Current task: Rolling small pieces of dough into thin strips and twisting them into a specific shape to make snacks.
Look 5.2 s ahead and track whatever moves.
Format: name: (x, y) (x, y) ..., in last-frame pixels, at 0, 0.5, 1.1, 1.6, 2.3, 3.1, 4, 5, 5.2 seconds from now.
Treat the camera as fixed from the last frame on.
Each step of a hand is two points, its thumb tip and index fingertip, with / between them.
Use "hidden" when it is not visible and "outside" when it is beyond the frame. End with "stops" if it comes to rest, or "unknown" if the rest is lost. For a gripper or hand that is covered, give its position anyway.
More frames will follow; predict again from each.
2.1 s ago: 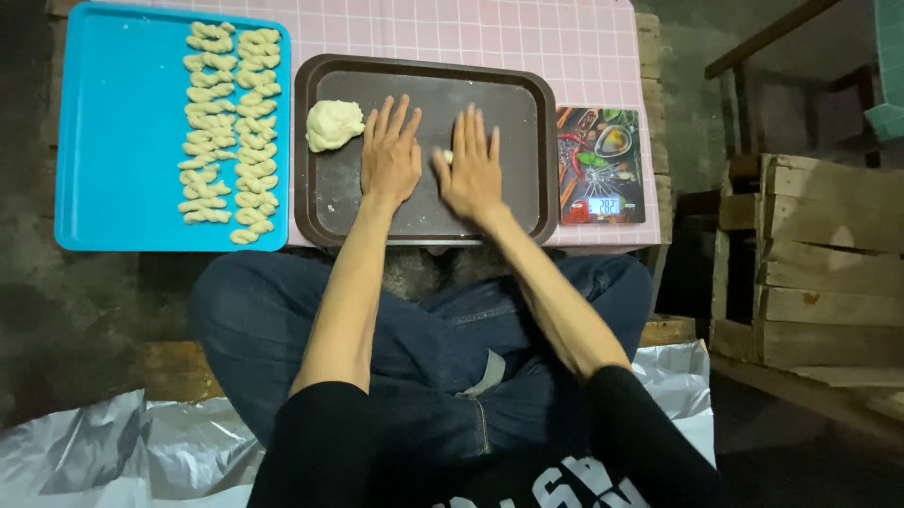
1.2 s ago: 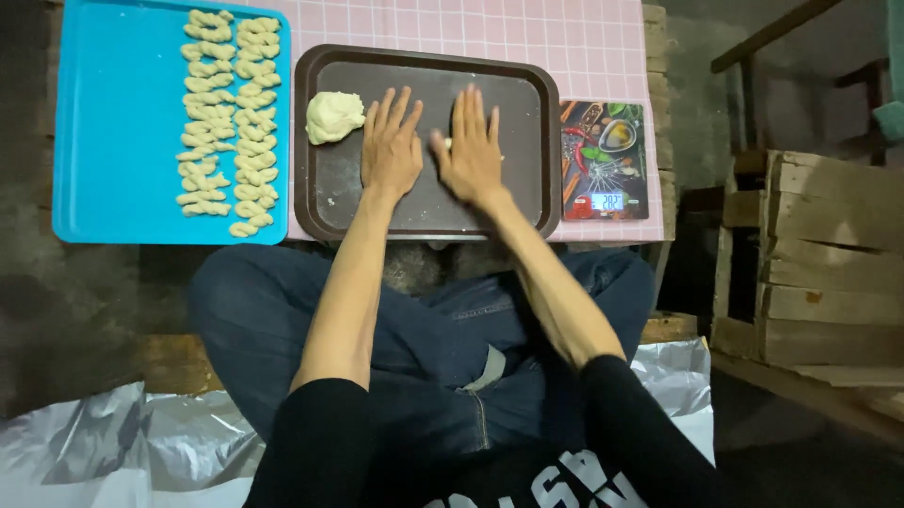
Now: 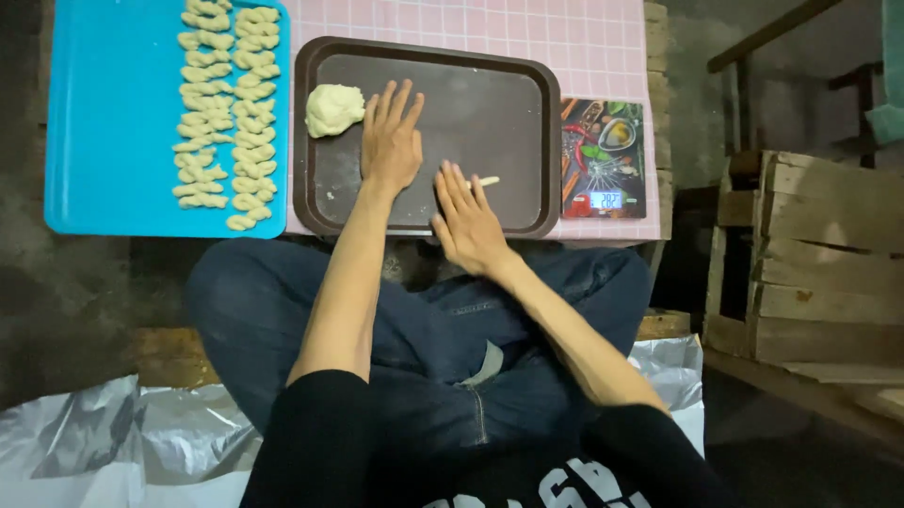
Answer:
thin dough strip: (473, 183) (467, 134) (469, 157) (475, 184) (462, 148) (445, 133) (462, 152) (446, 143) (451, 122)
left hand: (410, 132)/(419, 97) (412, 131)/(418, 95) (413, 132)/(421, 95) (408, 129)/(420, 93) (389, 116)/(394, 82) (385, 110)/(384, 88) (408, 130)/(400, 103) (434, 152)/(429, 136) (419, 115)/(420, 100)
right hand: (435, 219)/(440, 174) (421, 100)/(447, 58) (424, 153)/(442, 112) (431, 219)/(437, 172) (411, 143)/(432, 97) (393, 106)/(409, 63) (413, 129)/(445, 84) (470, 160)/(472, 152) (482, 146)/(473, 129)

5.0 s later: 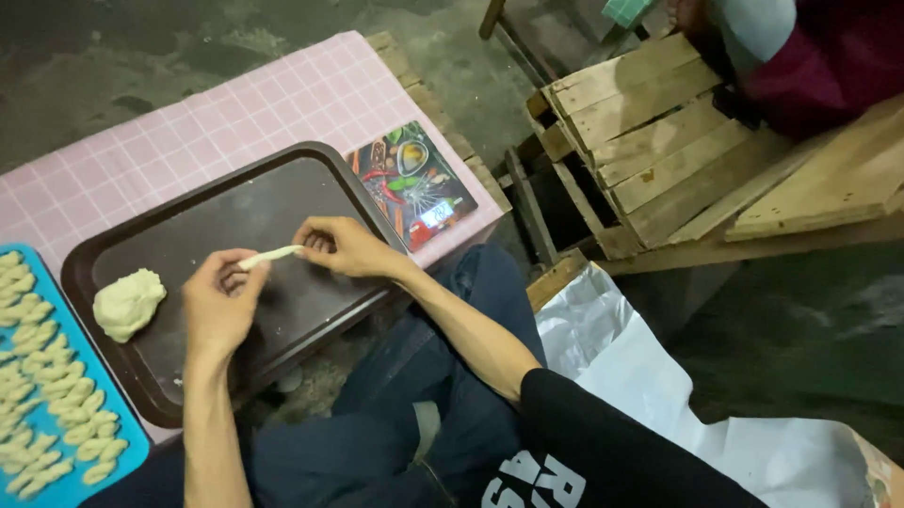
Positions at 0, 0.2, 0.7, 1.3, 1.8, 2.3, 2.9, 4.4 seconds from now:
thin dough strip: (270, 255) (255, 241) (261, 252) (279, 268) (276, 263) (291, 281) (278, 267) (289, 247)
left hand: (264, 269)/(252, 259) (220, 254)/(216, 239) (199, 244)/(216, 238) (207, 244)/(222, 243) (229, 237)/(255, 242) (222, 238)/(235, 267) (230, 245)/(248, 211) (297, 242)/(286, 246)
right hand: (301, 256)/(300, 247) (294, 243)/(279, 234) (300, 231)/(280, 223) (303, 225)/(280, 221) (303, 226)/(272, 226) (301, 234)/(273, 232) (292, 242)/(287, 220) (301, 237)/(288, 238)

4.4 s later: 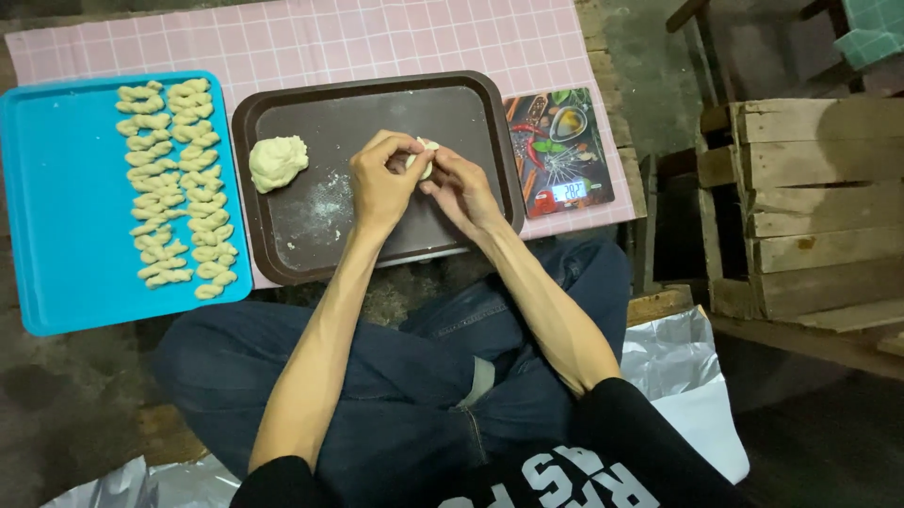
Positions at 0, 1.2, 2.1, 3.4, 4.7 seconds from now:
left hand: (432, 154)/(421, 154) (406, 144)/(399, 135) (422, 154)/(420, 164) (412, 140)/(419, 150) (411, 140)/(411, 133)
right hand: (437, 152)/(424, 147) (449, 147)/(444, 140) stops

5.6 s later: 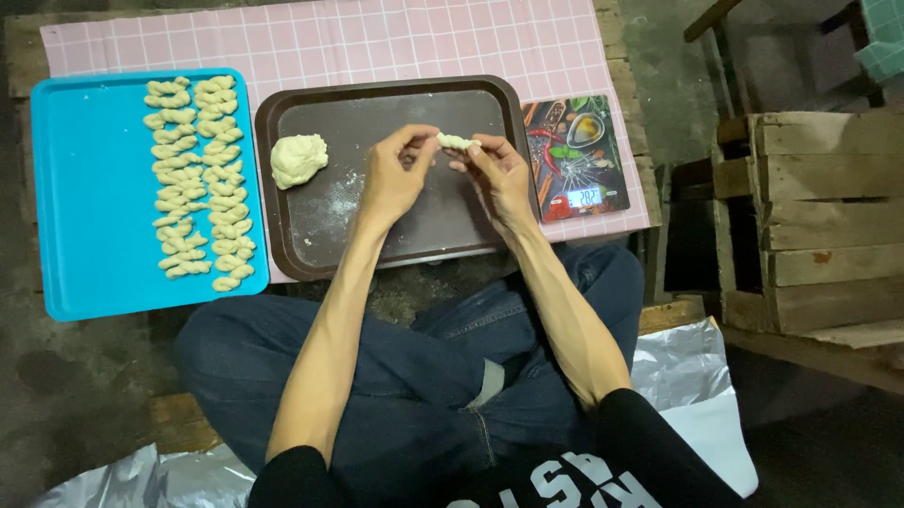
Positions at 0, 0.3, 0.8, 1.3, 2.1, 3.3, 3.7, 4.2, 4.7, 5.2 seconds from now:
thin dough strip: (455, 141) (456, 142) (453, 144) (456, 142) (426, 154) (172, 284) (179, 285) (182, 288) (182, 286) (174, 272)
left hand: (436, 142)/(439, 134) (443, 148)/(440, 144) (433, 139)/(439, 133) (438, 146)/(445, 139) (446, 154)/(441, 138) (180, 295)/(183, 285) (154, 280)/(159, 271) (172, 301)/(168, 293) (171, 281)/(159, 272) (148, 278)/(150, 268)
right hand: (472, 148)/(474, 139) (479, 145)/(481, 137) (471, 150)/(470, 136) (469, 150)/(470, 132) (451, 155)/(448, 148) (430, 161)/(432, 163) (429, 164)/(430, 166) stops

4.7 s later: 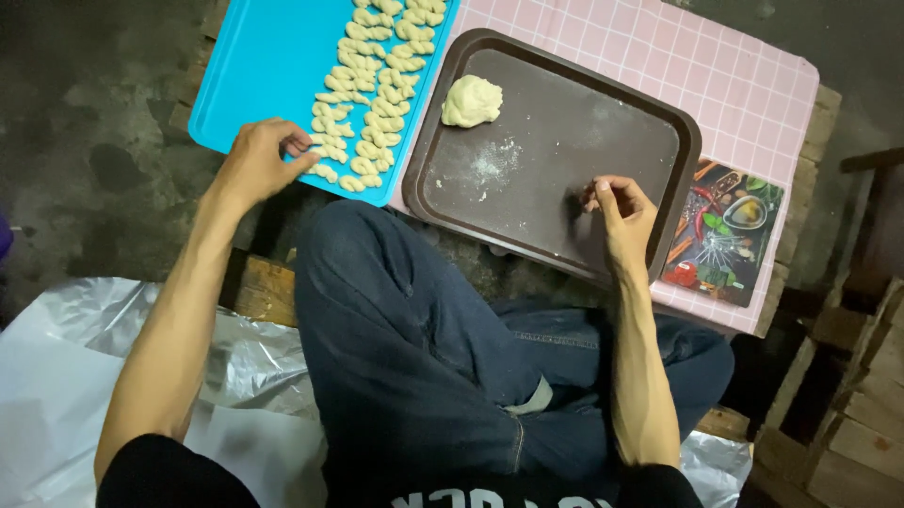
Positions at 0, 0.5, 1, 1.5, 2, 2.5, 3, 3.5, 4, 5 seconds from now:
thin dough strip: (321, 172) (333, 159) stops
large dough lump: (472, 102) (472, 102) (480, 83) (469, 80) (572, 162) (586, 163) (593, 153) (564, 85) (536, 100) (539, 104)
small dough piece: hidden hidden hidden hidden hidden hidden hidden (682, 170) (773, 214) (715, 225)
left hand: (311, 162)/(305, 148) (293, 147)/(301, 140) (473, 107)/(475, 65) (465, 108)/(465, 65) (559, 188)/(597, 146) (594, 179)/(617, 163) (598, 170)/(605, 159) (579, 106)/(580, 88) (532, 119)/(549, 93) (559, 94)/(558, 67)
right hand: (600, 181)/(595, 183) (597, 178)/(593, 178) (576, 181)/(582, 172) (580, 177)/(586, 164) (575, 184)/(594, 149) (596, 174)/(603, 159) (621, 172)/(622, 159) (703, 168)/(701, 157) (776, 221)/(803, 201) (731, 223)/(739, 228)

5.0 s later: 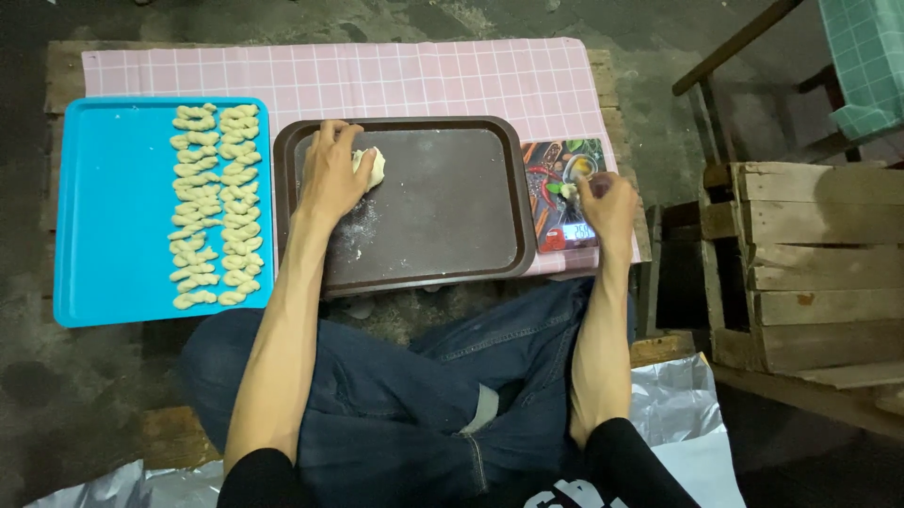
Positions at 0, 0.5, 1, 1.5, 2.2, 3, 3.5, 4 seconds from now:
large dough lump: (362, 168) (371, 163) (444, 191) (442, 202) (351, 172) (343, 180) stops
small dough piece: (569, 190) (551, 173) (470, 189) (464, 195) (471, 186) hidden hidden (448, 221)
left hand: (372, 154)/(361, 133) (385, 179)/(366, 148) (460, 203)/(458, 185) (466, 214)/(450, 189) (390, 189)/(362, 157) (460, 198)/(465, 165) (405, 164)/(434, 135) (427, 161)/(420, 160)
right hand: (579, 183)/(589, 183) (549, 180)/(560, 154) (474, 182)/(461, 180) (460, 196)/(458, 186) (471, 187)/(475, 177) (486, 191)/(483, 161) (450, 250)/(441, 206) (456, 232)/(448, 217)

